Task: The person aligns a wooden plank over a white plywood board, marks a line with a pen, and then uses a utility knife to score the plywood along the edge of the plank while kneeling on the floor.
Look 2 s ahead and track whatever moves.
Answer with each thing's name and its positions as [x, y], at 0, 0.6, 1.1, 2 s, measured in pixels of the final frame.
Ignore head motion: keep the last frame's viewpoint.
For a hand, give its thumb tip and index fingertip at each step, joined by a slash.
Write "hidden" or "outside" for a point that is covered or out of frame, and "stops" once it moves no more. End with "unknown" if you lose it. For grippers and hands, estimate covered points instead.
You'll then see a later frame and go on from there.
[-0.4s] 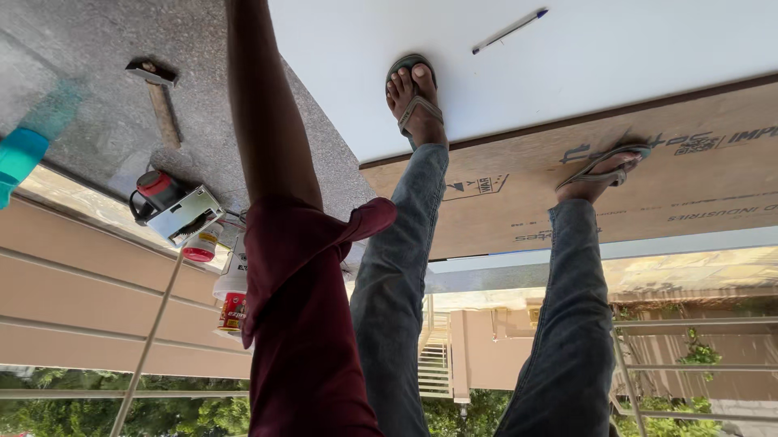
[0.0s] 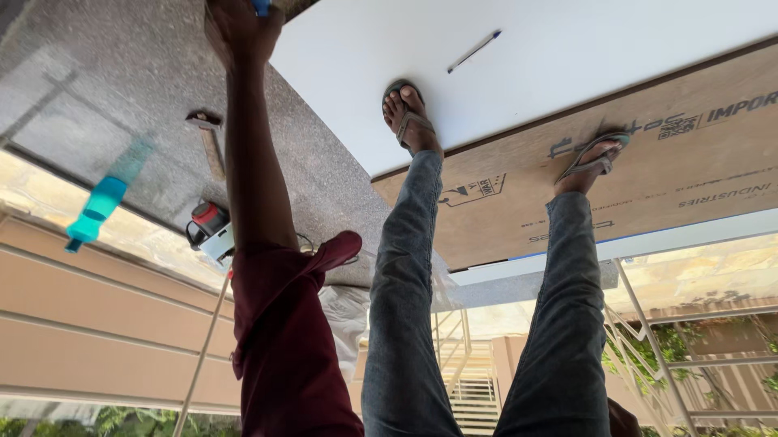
blue tape measure: [261, 7] [446, 434] outside hidden
left hand: [289, 40]/[245, 8] [481, 420]/[459, 418] [722, 415]/[661, 429] unknown
right hand: [596, 383]/[588, 375] [765, 382]/[736, 361] outside outside

